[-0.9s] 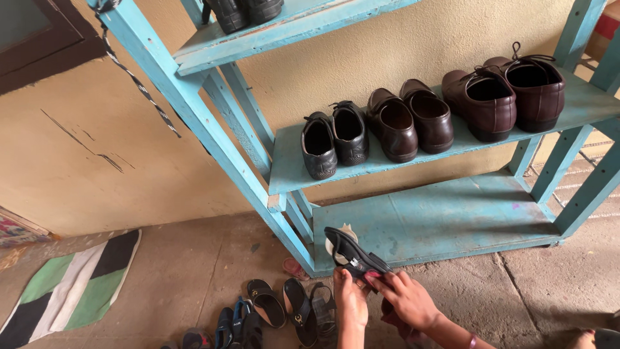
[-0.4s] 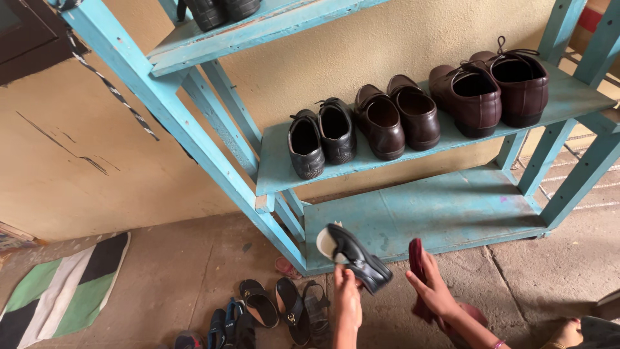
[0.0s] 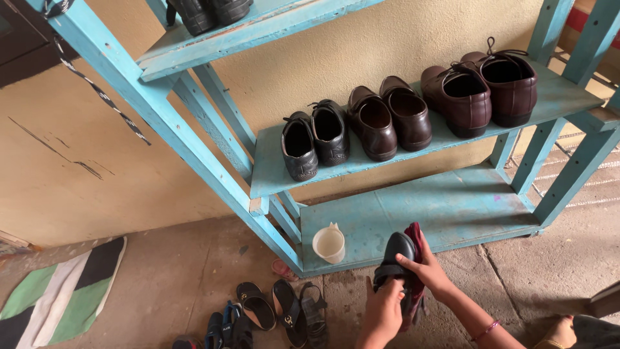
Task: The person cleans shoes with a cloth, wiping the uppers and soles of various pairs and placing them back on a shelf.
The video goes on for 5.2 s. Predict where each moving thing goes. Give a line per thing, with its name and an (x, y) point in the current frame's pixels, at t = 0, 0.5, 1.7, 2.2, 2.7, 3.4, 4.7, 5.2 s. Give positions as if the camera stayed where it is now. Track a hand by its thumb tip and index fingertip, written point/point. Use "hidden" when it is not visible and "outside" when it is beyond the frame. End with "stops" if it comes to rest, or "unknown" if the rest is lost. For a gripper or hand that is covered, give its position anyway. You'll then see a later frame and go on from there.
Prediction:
black strap shoe: (395, 264) (404, 263) (374, 265) (381, 264) (375, 266) (384, 271) (379, 260) (393, 258)
maroon cloth: (415, 276) (427, 278) (413, 278) (389, 291) (428, 257) (405, 253) (404, 276) (413, 314)
left hand: (396, 293)/(398, 282) (388, 282)/(365, 267) (361, 285)/(350, 266) (368, 290)/(355, 268) (367, 287)/(352, 272) (378, 286)/(371, 276) (378, 289)/(359, 273) (396, 288)/(365, 265)
right hand: (399, 257)/(417, 227) (423, 248)/(426, 228) (397, 289)/(381, 273) (397, 294)/(378, 272) (399, 278)/(394, 251) (405, 243)/(400, 225) (403, 271)/(395, 244) (409, 265)/(403, 253)

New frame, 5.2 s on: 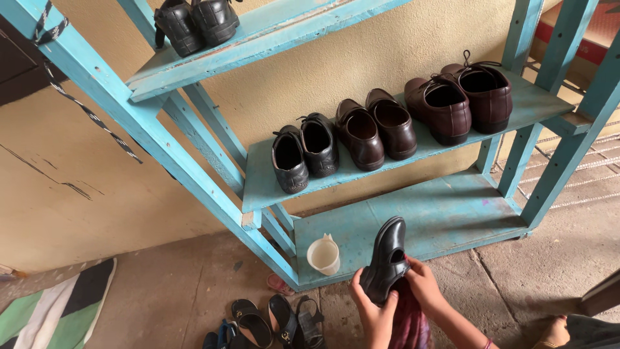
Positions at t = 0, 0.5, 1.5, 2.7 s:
black strap shoe: (386, 260) (375, 265) (364, 258) (405, 279)
maroon cloth: (409, 315) (416, 291) (387, 289) (438, 319)
left hand: (390, 290)/(359, 269) (383, 288)/(376, 271) (361, 271)/(366, 270) (386, 282)/(415, 282)
right hand: (402, 267)/(396, 256) (393, 263)/(384, 249) (395, 304)/(380, 276) (437, 281)/(430, 272)

